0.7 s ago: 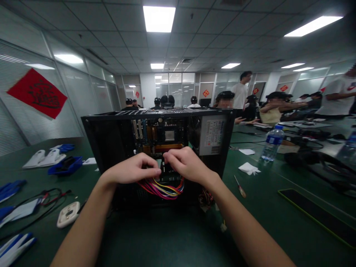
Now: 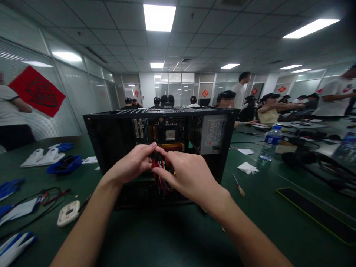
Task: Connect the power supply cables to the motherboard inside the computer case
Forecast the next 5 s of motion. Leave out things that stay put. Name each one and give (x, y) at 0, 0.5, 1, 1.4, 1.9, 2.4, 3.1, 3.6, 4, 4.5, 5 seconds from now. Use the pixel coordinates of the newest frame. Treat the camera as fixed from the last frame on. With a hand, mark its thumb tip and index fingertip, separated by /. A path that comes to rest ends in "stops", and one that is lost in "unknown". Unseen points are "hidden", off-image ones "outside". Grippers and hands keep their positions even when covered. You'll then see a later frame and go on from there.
multicolored power cable bundle with black connector: (163, 182) (183, 170) (178, 168) (183, 168) (179, 169) (176, 171) (172, 167) stops
left hand: (161, 144)/(167, 156) (170, 156)/(171, 144) (171, 150)/(172, 140) (175, 151)/(173, 139) (174, 153)/(175, 139) (173, 154)/(175, 139) (171, 152)/(174, 157) (166, 160)/(167, 166) (166, 159)/(165, 164) (167, 157)/(165, 161) (166, 160)/(167, 167)
right hand: (153, 171)/(159, 158) (176, 149)/(187, 162) (174, 147)/(172, 157) (176, 145)/(174, 156) (172, 148)/(173, 156) (170, 149)/(173, 156) (176, 146)/(174, 149) (175, 155)/(175, 161) stops

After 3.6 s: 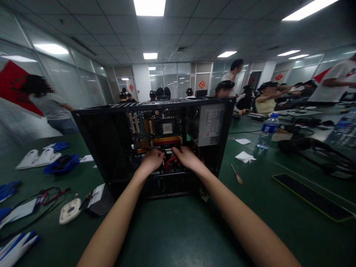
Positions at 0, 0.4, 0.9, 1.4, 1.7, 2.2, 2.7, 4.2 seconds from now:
right hand: (172, 148)/(173, 154) (171, 149)/(172, 155) (171, 149)/(171, 155) (172, 149)/(171, 154) (168, 149)/(168, 152) (167, 149)/(167, 153) (167, 148)/(165, 152) (173, 155)/(170, 156)

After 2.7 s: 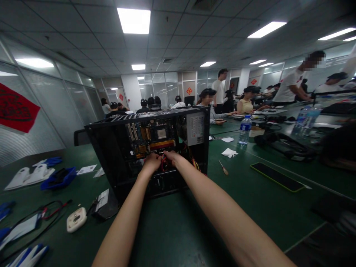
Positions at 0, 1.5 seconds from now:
right hand: (163, 152)/(162, 155) (169, 157)/(167, 158)

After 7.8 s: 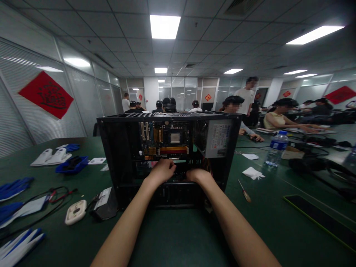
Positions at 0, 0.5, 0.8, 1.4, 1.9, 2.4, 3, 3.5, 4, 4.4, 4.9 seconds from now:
multicolored power cable bundle with black connector: hidden hidden hidden (174, 170) (173, 153) (174, 162) (180, 164) (186, 158) (185, 160) (173, 169) (176, 168)
left hand: (175, 166)/(175, 170) (177, 167)/(177, 171) (177, 167)/(177, 171) (173, 157)/(174, 165) (159, 142)/(161, 148) (175, 149)/(173, 144) (178, 150)/(177, 134) (183, 150)/(168, 125) (182, 150)/(184, 160) (168, 161)/(168, 170) (171, 162)/(169, 168)

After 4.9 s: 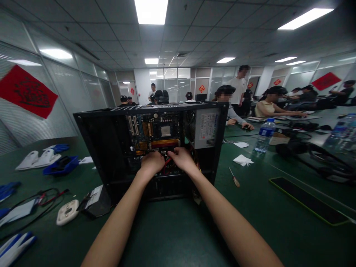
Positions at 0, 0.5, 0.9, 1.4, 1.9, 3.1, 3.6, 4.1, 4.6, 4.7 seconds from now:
left hand: (162, 156)/(161, 162) (163, 156)/(161, 160) (163, 156)/(162, 161) (163, 155)/(161, 160) (163, 155)/(162, 161) (162, 154)/(161, 157) (162, 154)/(161, 158) (171, 159)/(168, 166) (171, 162)/(167, 169) (171, 161)/(168, 169)
right hand: (168, 152)/(172, 158) (168, 152)/(172, 157) (168, 152)/(172, 157) (170, 151)/(170, 156) (168, 153)/(166, 155) (173, 154)/(172, 158) (173, 153)/(173, 157) (172, 151)/(171, 154) (179, 173)/(176, 173) (181, 177)/(179, 177)

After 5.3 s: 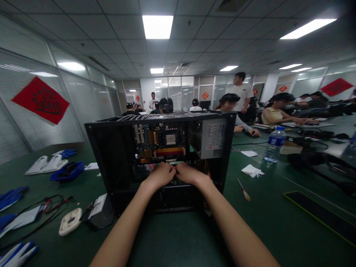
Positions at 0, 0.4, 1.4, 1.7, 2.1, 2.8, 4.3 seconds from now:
multicolored power cable bundle with black connector: hidden (171, 176) (168, 184) (168, 190) (166, 181) (182, 173) (177, 160)
left hand: (175, 169)/(173, 178) (172, 155)/(172, 164) (157, 145)/(161, 157) (149, 177)/(155, 175) (166, 162)/(164, 162) (180, 163)/(178, 145) (172, 154)/(173, 137)
right hand: (177, 174)/(174, 176) (173, 158)/(169, 158) unknown

